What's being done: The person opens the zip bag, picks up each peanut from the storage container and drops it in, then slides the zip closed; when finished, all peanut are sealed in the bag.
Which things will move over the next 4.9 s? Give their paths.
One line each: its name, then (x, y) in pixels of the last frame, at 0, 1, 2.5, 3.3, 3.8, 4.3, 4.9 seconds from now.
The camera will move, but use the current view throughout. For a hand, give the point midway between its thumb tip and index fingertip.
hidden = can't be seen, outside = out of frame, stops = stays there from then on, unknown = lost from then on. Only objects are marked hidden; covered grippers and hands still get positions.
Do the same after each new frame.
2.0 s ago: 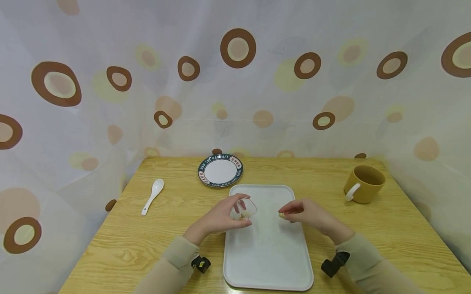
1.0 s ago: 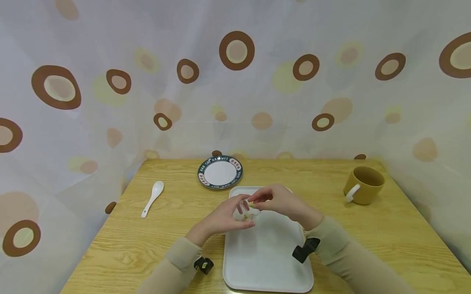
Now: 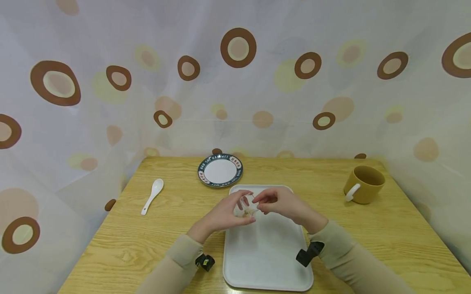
clear zip bag with peanuts: (247, 211) (247, 205) (253, 211) (256, 209) stops
left hand: (259, 203) (258, 198) (245, 190) (249, 194) (249, 195) (250, 194) (254, 196)
right hand: (260, 202) (257, 207) (271, 193) (275, 187) (273, 193) (271, 193) (269, 194)

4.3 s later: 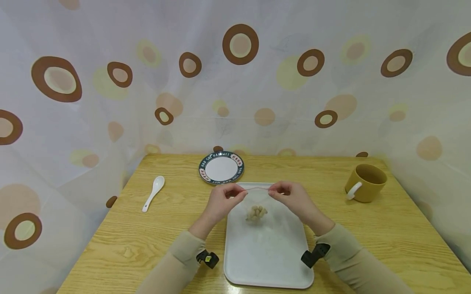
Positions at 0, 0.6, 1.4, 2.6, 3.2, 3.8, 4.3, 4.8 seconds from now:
clear zip bag with peanuts: (257, 206) (258, 208) (257, 210) (258, 208) (257, 204) (246, 199) (232, 200) (218, 203)
left hand: (252, 192) (255, 193) (260, 195) (260, 193) (259, 198) (247, 195) (233, 195) (218, 196)
right hand: (273, 191) (270, 192) (266, 195) (268, 193) (267, 186) (259, 202) (249, 203) (235, 205)

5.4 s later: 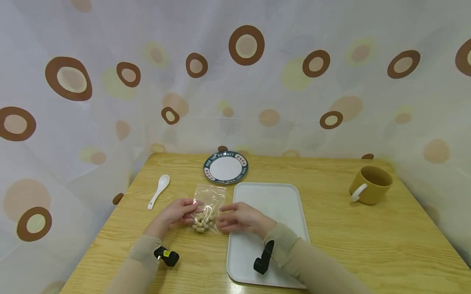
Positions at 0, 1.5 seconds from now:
right hand: (227, 211) (239, 203)

